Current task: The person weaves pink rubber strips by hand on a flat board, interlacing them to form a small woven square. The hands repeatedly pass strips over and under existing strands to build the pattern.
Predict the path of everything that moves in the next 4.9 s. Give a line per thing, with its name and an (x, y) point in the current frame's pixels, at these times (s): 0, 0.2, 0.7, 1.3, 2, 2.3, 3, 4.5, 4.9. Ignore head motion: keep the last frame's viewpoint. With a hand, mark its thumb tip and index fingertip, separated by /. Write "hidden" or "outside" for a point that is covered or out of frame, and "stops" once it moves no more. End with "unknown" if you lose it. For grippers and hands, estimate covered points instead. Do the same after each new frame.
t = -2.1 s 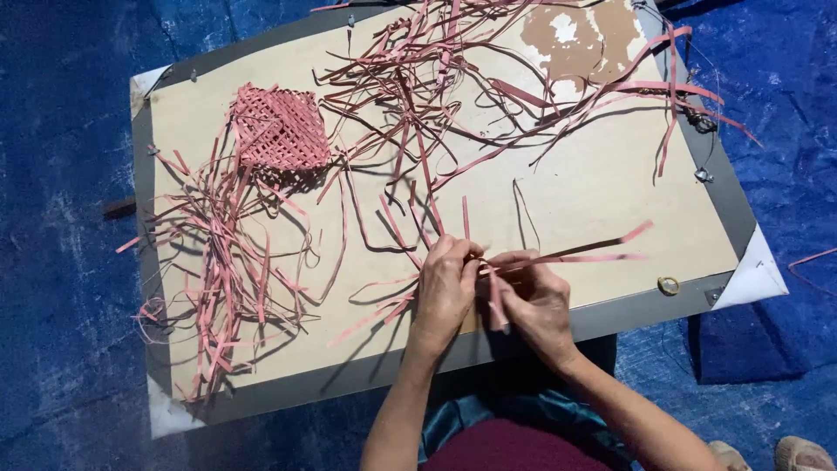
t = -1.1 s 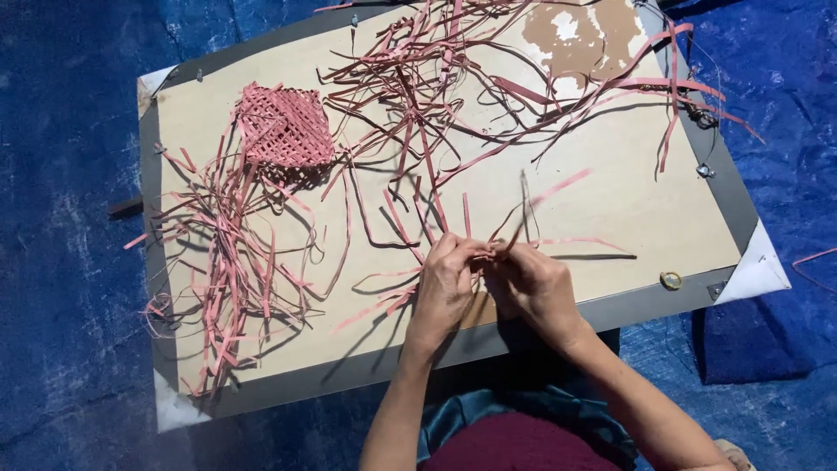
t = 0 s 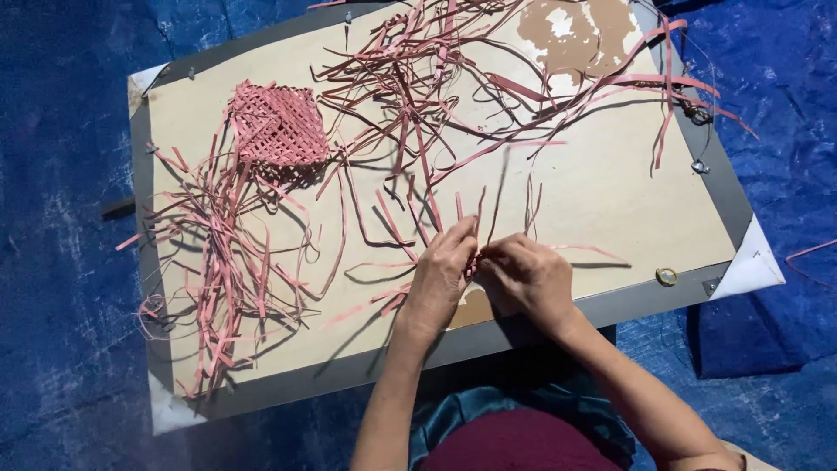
small unfinished pink weave with long loose ends: (472, 266) (478, 263) (474, 264) (468, 266) (451, 267) (451, 268) (456, 270) stops
left hand: (478, 261)/(473, 259) (485, 256)/(496, 243) (480, 260)/(494, 248) (467, 266)/(477, 244) (437, 283)/(435, 253) (438, 286)/(442, 262) (441, 277)/(462, 250) (445, 275)/(459, 264) (445, 273)/(459, 260)
right hand: (488, 263)/(486, 256) (492, 263)/(491, 257) (491, 265)/(488, 262) (474, 289)/(475, 262) (461, 282)/(466, 268) (464, 290)/(468, 270) (463, 290)/(467, 266) (467, 282)/(475, 257) (469, 284)/(470, 263)

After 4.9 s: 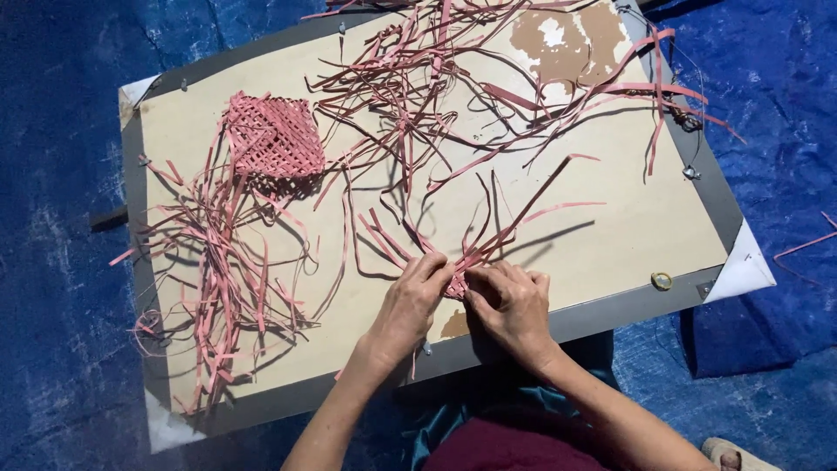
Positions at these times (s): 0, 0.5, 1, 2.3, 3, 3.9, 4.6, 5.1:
left hand: (443, 284)/(456, 270) (444, 289)/(458, 283) (443, 293)/(449, 287) (444, 290)/(468, 265) (439, 287)/(460, 266) (453, 280)/(470, 265) stops
right hand: (467, 293)/(468, 273) (470, 295)/(467, 278) (469, 294)/(470, 280) (482, 282)/(484, 287) (477, 248)/(464, 244) (489, 276)/(484, 278) (494, 290)/(490, 291) (537, 262)/(520, 238)

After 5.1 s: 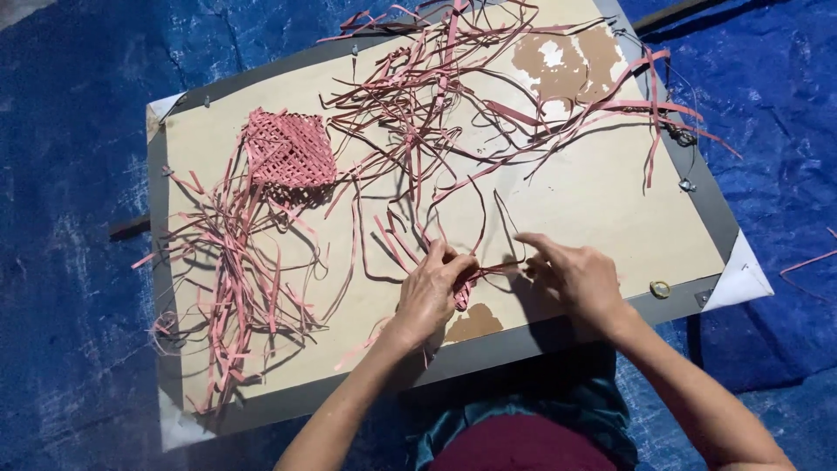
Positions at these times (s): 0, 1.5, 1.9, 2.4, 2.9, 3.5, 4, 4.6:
left hand: (455, 290)/(473, 274) (457, 288)/(472, 270) (456, 283)/(469, 273) (457, 284)/(470, 275) (463, 283)/(468, 279) (469, 297)/(462, 281) (470, 286)/(461, 286) (473, 286)/(471, 279)
right hand: (539, 266)/(523, 243) (474, 279)/(484, 279) (481, 287)/(476, 283) (488, 287)/(491, 294) (477, 268)/(482, 265) (477, 260)/(483, 265) (462, 264)/(468, 255) (487, 266)/(475, 262)

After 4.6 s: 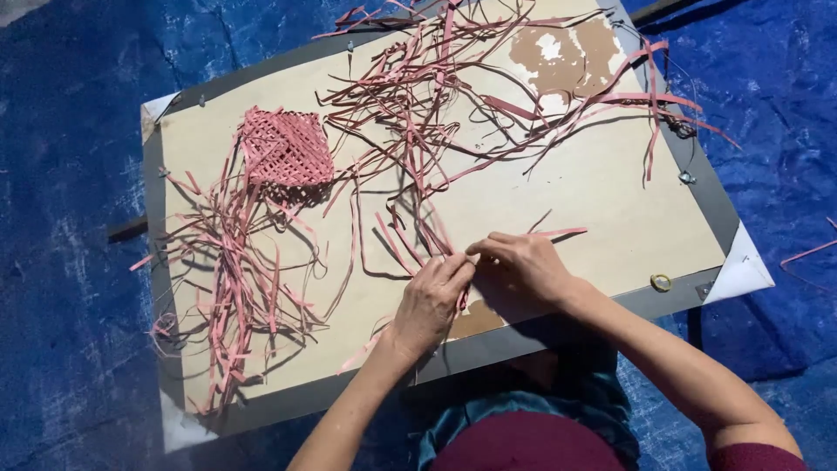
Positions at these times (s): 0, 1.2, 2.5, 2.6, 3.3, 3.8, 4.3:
small unfinished pink weave with long loose ends: (463, 287) (467, 284) (463, 284) (463, 284) (453, 288) (445, 289) (441, 285)
left hand: (473, 283)/(471, 276) (459, 288)/(469, 267) (459, 284)/(468, 265) (460, 284)/(466, 266) (443, 293)/(454, 289) (398, 290)/(417, 272) (426, 268)/(434, 258)
right hand: (487, 263)/(475, 259) (487, 263)/(492, 248) (494, 284)/(474, 278) (492, 280)/(485, 285) (462, 280)/(458, 275) (468, 290)/(467, 290) (467, 294)/(467, 293)

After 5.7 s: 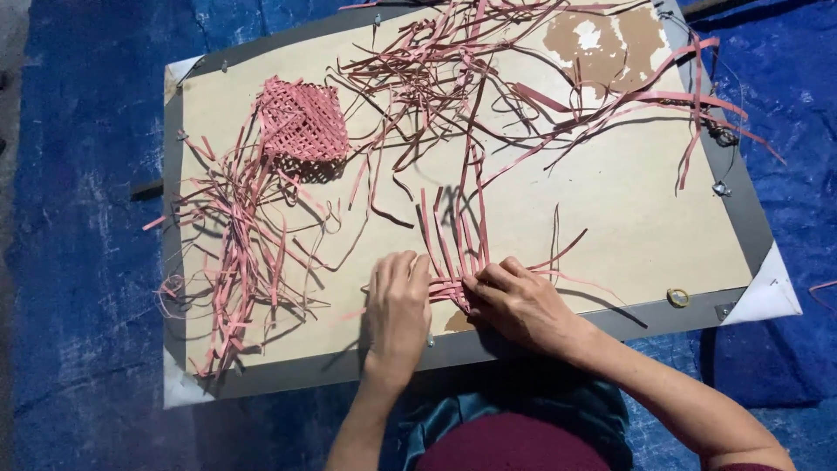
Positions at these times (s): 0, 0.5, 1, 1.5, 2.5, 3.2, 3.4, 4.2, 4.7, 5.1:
left hand: (424, 285)/(428, 260) (443, 314)/(444, 272) (439, 307)/(442, 267) (458, 304)/(458, 271) (454, 275)/(457, 265) (442, 283)/(456, 268) (429, 288)/(456, 268) (400, 317)/(375, 298) (426, 291)/(434, 307) (428, 298)/(430, 308)
right hand: (468, 304)/(472, 293) (468, 308)/(463, 276) (468, 306)/(466, 279) (473, 307)/(463, 281) (467, 305)/(461, 283) (467, 308)/(466, 291) (465, 309)/(464, 289) (461, 305)/(448, 276) stops

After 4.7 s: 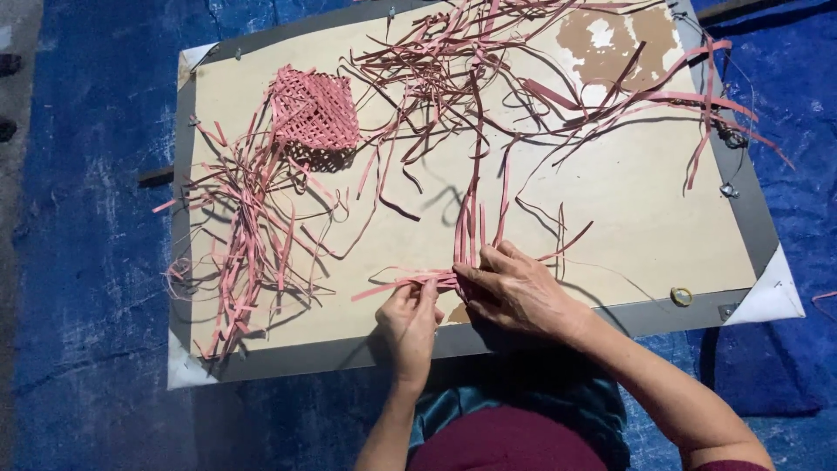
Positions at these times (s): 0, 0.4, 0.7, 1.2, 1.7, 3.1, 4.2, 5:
left hand: (431, 280)/(439, 296) (433, 287)/(435, 297) (435, 281)/(433, 287) (453, 299)/(450, 274) (460, 297)/(459, 281) (453, 286)/(459, 279) (448, 281)/(451, 277) (434, 281)/(433, 276)
right hand: (467, 299)/(454, 265) (469, 301)/(454, 262) (466, 296)/(449, 264) (466, 297)/(469, 278) (484, 287)/(455, 265) (481, 297)/(472, 279) (478, 293)/(450, 262) (482, 298)/(466, 259)

